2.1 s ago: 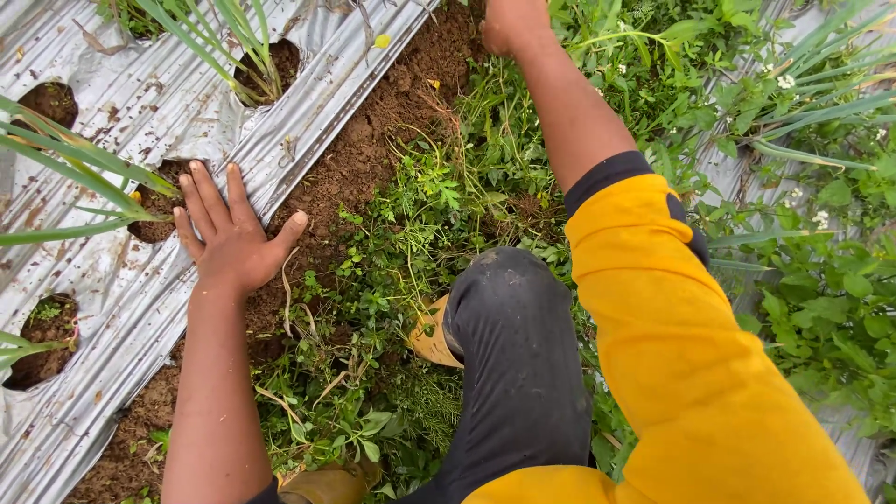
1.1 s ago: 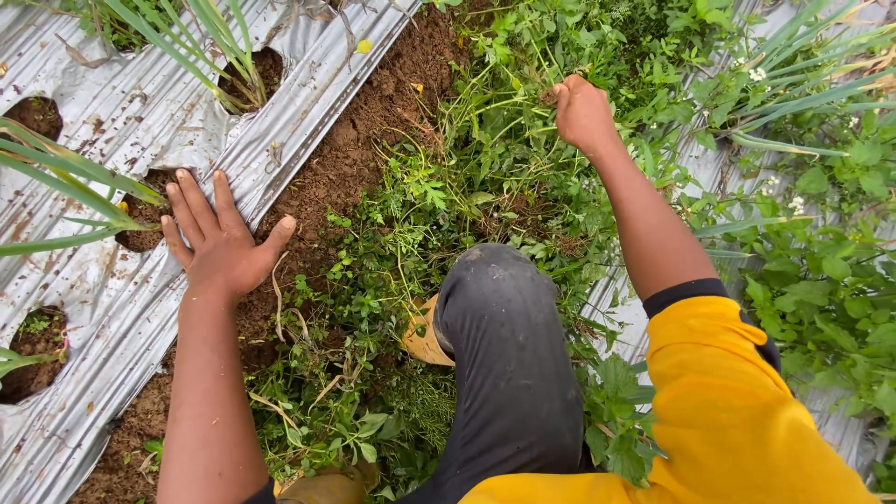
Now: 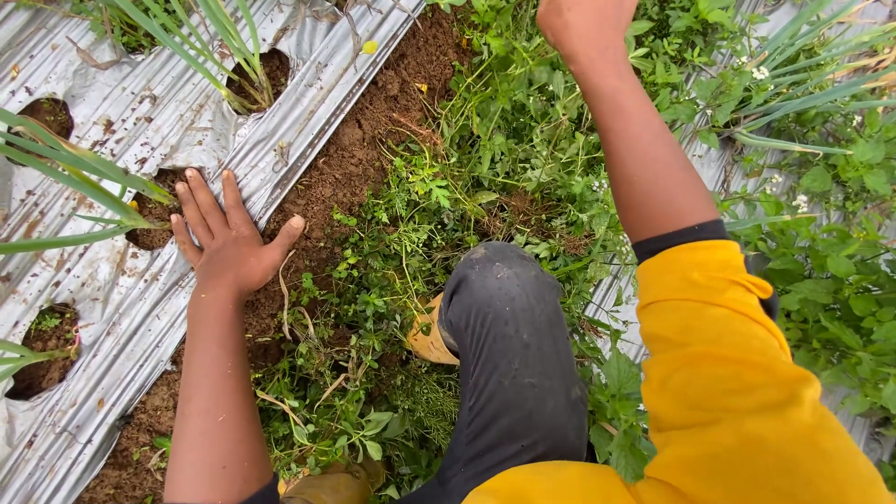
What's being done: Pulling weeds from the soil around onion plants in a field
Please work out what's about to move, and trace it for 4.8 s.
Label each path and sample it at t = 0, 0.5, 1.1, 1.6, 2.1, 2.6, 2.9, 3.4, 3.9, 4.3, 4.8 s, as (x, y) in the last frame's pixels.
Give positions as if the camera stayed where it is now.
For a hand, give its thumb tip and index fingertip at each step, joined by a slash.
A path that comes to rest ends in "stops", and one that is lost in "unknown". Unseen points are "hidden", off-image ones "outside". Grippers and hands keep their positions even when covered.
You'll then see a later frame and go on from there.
thin green weed bunch: hidden hidden outside outside (500, 0) (611, 68) hidden hidden hidden hidden hidden
right hand: outside/(574, 12) outside outside outside/(486, 2) (510, 28)/(525, 46) (642, 74)/(676, 49) (484, 33)/outside (315, 141)/(314, 126) (315, 136)/(305, 118) (317, 159)/(309, 136) (311, 148)/(309, 146)

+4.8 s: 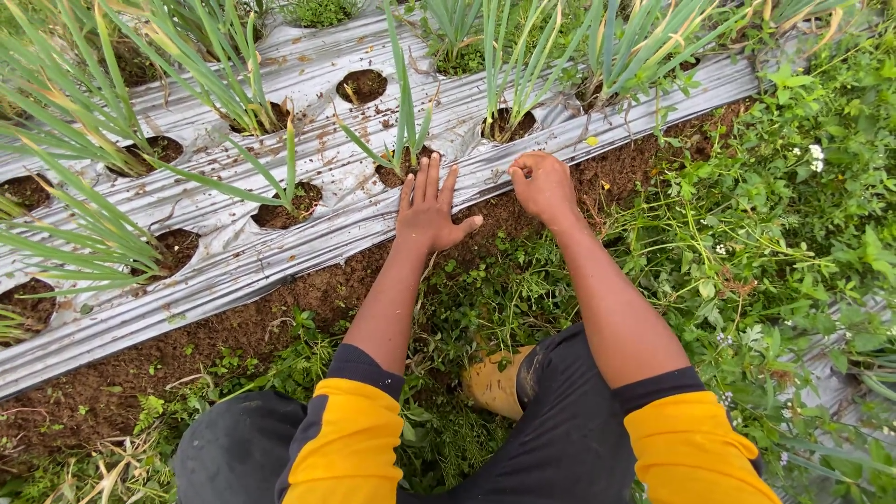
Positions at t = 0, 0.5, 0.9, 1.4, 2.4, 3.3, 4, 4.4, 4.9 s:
right hand: (515, 174)/(513, 172) (506, 191)/(504, 180) (505, 198)/(502, 187) (504, 197)/(501, 183) (513, 185)/(506, 178) (517, 175)/(515, 168) (524, 148)/(530, 120) (587, 128)/(582, 123) (600, 105)/(598, 113)

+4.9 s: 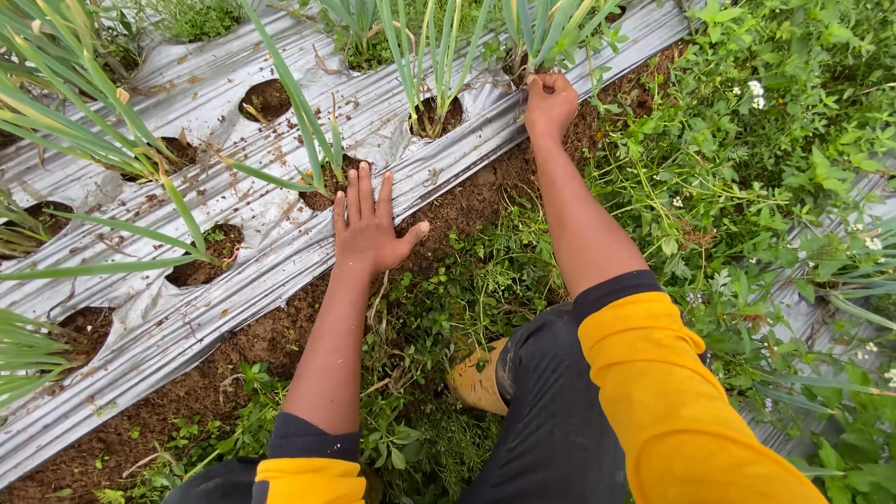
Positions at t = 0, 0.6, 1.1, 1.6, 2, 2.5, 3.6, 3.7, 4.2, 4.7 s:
right hand: (533, 77)/(532, 86) (526, 85)/(535, 83) (534, 74)/(558, 48) (537, 81)/(533, 85) (543, 77)/(539, 83) (558, 87)/(562, 75) (576, 81)/(570, 81) (573, 76)/(567, 74) (551, 67)/(557, 65) (578, 68)/(571, 69)

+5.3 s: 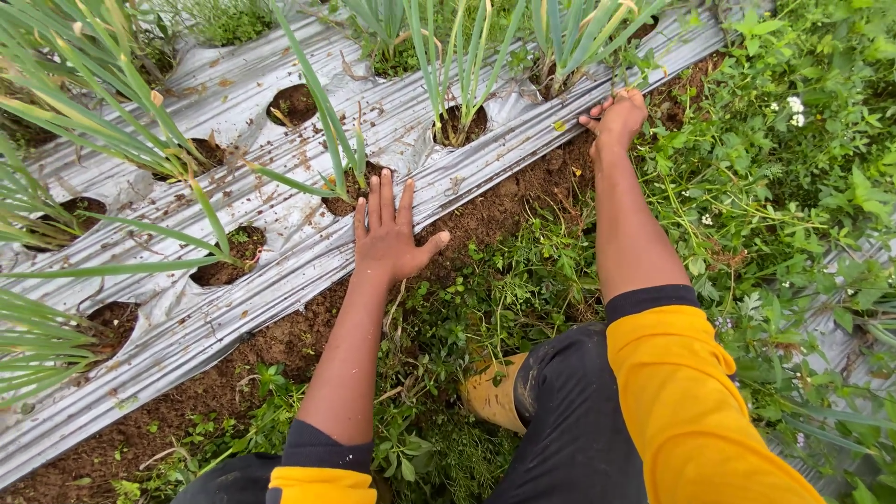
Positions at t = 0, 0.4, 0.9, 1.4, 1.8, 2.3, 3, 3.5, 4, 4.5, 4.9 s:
right hand: (621, 101)/(614, 94) (609, 88)/(595, 92) (699, 211)/(695, 232) (742, 228)/(738, 245) (741, 230)/(733, 241) (727, 193)/(755, 210) (523, 93)/(523, 104) (537, 83)/(525, 81) (524, 78)/(519, 80) (526, 62)/(514, 57) (507, 67)/(501, 81)

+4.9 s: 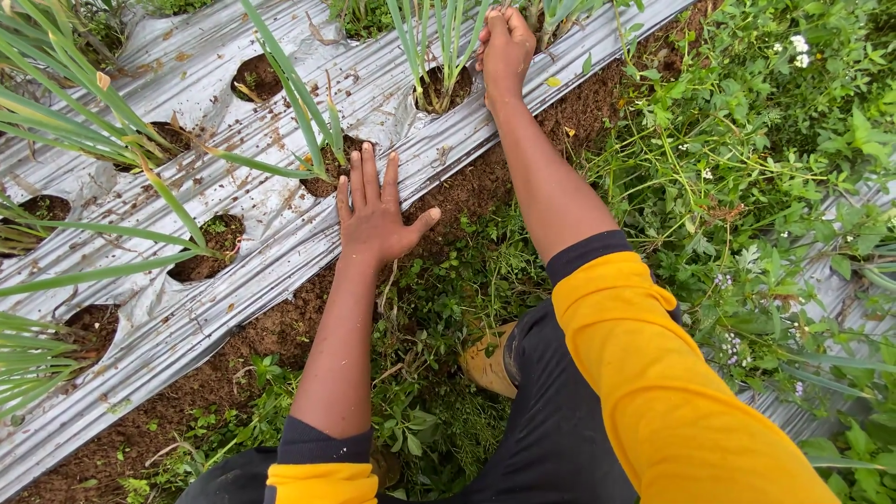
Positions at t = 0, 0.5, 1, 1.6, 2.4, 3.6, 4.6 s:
left hand: (444, 210)/(391, 152) (442, 209)/(391, 152) (441, 210)/(390, 153) (441, 209)/(389, 152) (440, 208)/(388, 152) (442, 223)/(362, 144) (433, 175)/(401, 127)
right hand: (491, 15)/(486, 31) (540, 6)/(512, 6) (532, 16)/(519, 9) outside/(533, 11) outside/(531, 12) (528, 32)/(515, 46) (543, 52)/(537, 47)

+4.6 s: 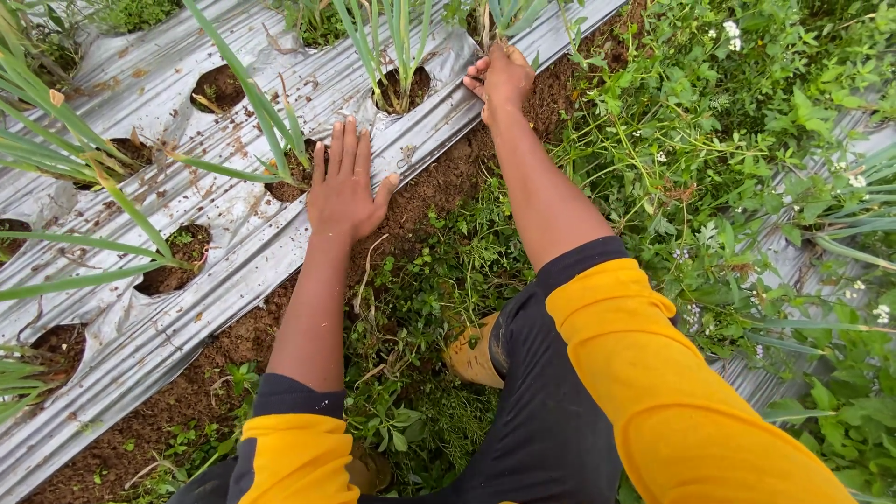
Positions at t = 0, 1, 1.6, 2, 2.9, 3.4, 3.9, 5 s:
dry pale onion leaf: (487, 31) (504, 79) (533, 84) (527, 87) (529, 94) hidden hidden hidden
left hand: (397, 172)/(363, 128) (407, 172)/(369, 127) (416, 180)/(368, 124) (418, 183)/(368, 124) stops
right hand: (495, 49)/(489, 44) (535, 46)/(527, 62) (537, 34)/(527, 26) (526, 22)/(521, 27) (494, 65)/(479, 68) (485, 15)/(500, 5) outside/(488, 6) (492, 40)/(492, 34)

